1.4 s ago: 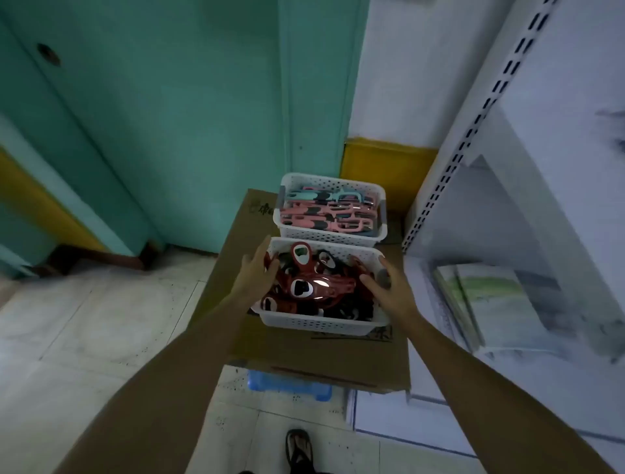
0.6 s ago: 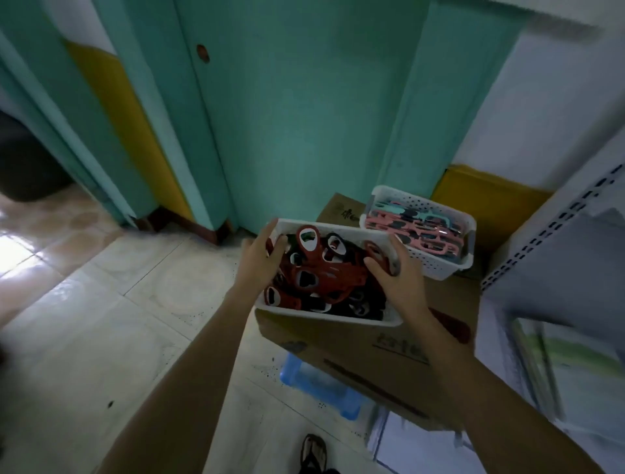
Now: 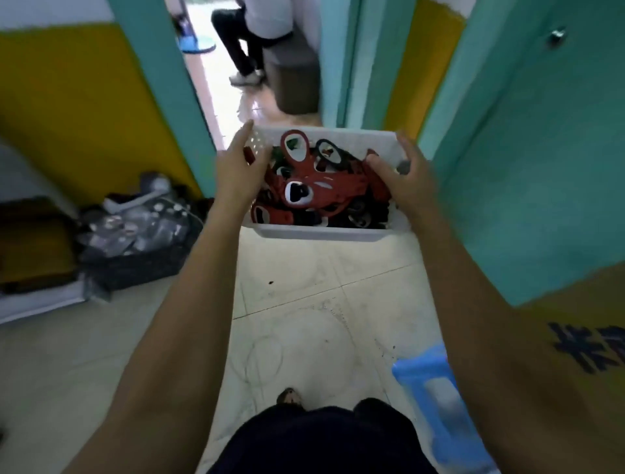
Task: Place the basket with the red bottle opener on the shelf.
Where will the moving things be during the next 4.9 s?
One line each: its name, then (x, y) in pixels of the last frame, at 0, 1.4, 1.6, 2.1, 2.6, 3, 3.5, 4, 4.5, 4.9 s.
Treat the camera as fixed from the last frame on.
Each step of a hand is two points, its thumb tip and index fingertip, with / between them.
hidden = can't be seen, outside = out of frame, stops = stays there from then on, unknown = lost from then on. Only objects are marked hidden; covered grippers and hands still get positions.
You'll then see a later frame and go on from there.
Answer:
white perforated basket (bottle opener basket): (326, 184) outside outside outside outside outside outside outside outside outside
pile of red, green and black bottle openers: (322, 188) outside outside outside outside outside outside outside outside outside
left hand: (268, 143)/(249, 121) outside outside outside outside outside outside outside outside outside
right hand: (369, 155)/(396, 132) outside outside outside outside outside outside outside outside outside

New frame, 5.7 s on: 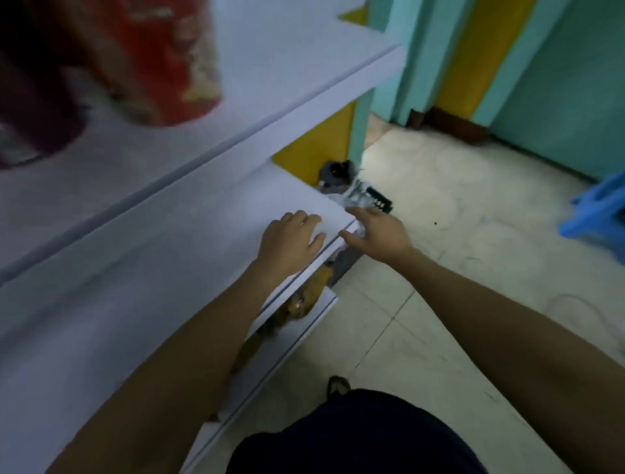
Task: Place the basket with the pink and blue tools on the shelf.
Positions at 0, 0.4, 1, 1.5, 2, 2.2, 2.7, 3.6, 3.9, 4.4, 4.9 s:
left hand: (324, 232)/(314, 222) (512, 125)/(508, 110) (615, 52)/(607, 44) outside outside outside outside outside outside outside outside
right hand: (341, 230)/(348, 205) (519, 173)/(539, 151) (605, 100)/outside outside outside outside outside outside outside outside outside

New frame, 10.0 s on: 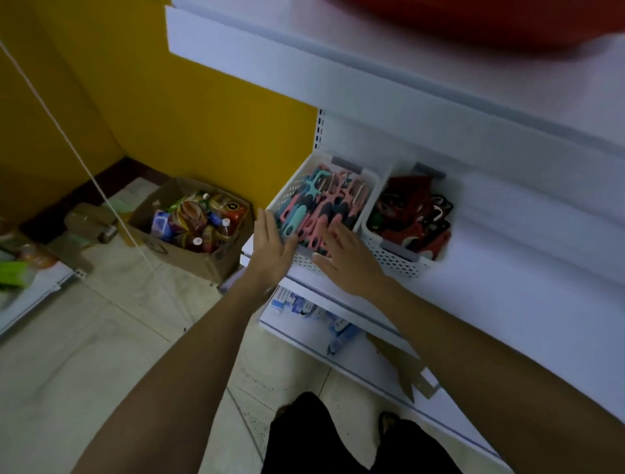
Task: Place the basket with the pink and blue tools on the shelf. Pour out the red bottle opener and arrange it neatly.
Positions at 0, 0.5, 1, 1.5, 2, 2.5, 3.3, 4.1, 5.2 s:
white perforated basket (bottle opener basket): (411, 221) (411, 217) (412, 220) (399, 219) (395, 228) (445, 278) (493, 257) (500, 271) (487, 264)
white basket of pink and blue peelers: (320, 208) (339, 185) (340, 184) (334, 199) stops
pile of red, green and black bottle openers: (411, 215) (417, 210) (414, 206) (398, 201) (401, 213) (449, 264) (525, 261) (511, 263) (524, 294)
left hand: (294, 234)/(266, 209) (319, 200)/(300, 178) (383, 230)/(375, 204) (373, 224)/(369, 203) (387, 238)/(367, 196) (441, 296)/(452, 276) (556, 281)/(572, 270) (594, 329)/(588, 290) (569, 332)/(565, 260)
right hand: (313, 248)/(328, 240) (365, 238)/(372, 203) (393, 258)/(397, 214) (385, 227)/(378, 205) (392, 247)/(385, 223) (457, 319)/(470, 268) (533, 310)/(564, 277) (576, 304)/(593, 281) (559, 308)/(574, 307)

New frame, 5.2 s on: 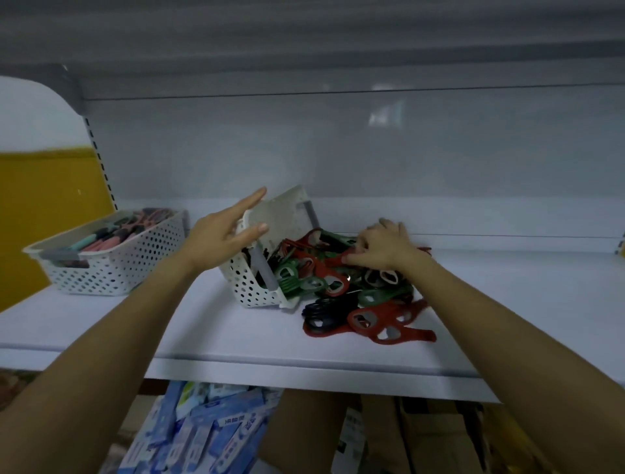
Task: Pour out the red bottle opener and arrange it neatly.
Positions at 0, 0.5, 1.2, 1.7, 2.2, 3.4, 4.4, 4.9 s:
white perforated basket (bottle opener basket): (270, 250) (275, 256) (274, 255) (249, 260) (249, 260) (209, 262) (193, 253) (193, 253)
pile of red, green and black bottle openers: (352, 285) (354, 285) (356, 285) (360, 280) (359, 281) (366, 277) (352, 288) (360, 284)
left hand: (272, 224)/(269, 186) (282, 235)/(281, 191) (277, 236)/(282, 202) (251, 238)/(254, 211) (249, 236)/(251, 210) (194, 235)/(203, 214) (241, 272)/(228, 241) (444, 335)/(440, 304)
right hand: (342, 259)/(360, 257) (281, 275)/(283, 251) (289, 282)/(292, 262) (241, 288)/(231, 264) (256, 287)/(250, 269) (281, 273)/(285, 264) (363, 250)/(364, 226) (448, 280)/(451, 261)

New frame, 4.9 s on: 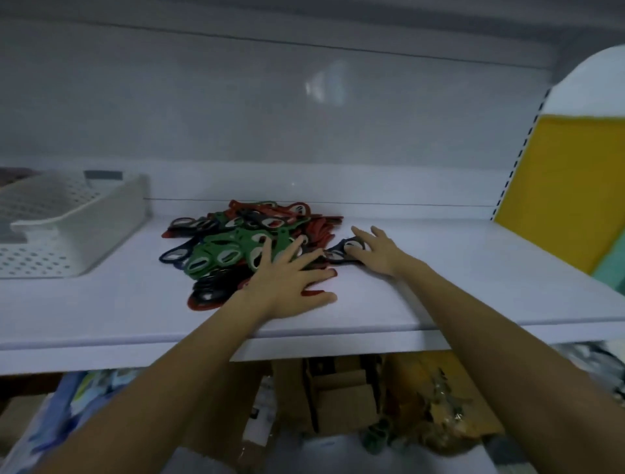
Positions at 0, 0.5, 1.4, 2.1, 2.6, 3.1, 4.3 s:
pile of red, green and black bottle openers: (249, 249) (249, 244) (234, 240) stops
small stack of red bottle openers: (317, 233) (317, 233) (309, 236) (310, 229) (326, 201) (290, 196) (284, 206)
left hand: (334, 297)/(336, 267) (280, 281)/(275, 263) (297, 244)/(282, 240) (289, 192)/(285, 205) (300, 182)/(283, 175) (292, 187)/(260, 162) (273, 178)/(267, 168)
right hand: (347, 245)/(354, 227) (316, 252)/(316, 237) (314, 245)/(306, 232) (315, 236)/(308, 222) (340, 206)/(331, 209) (302, 218)/(300, 215) (309, 226)/(304, 222)

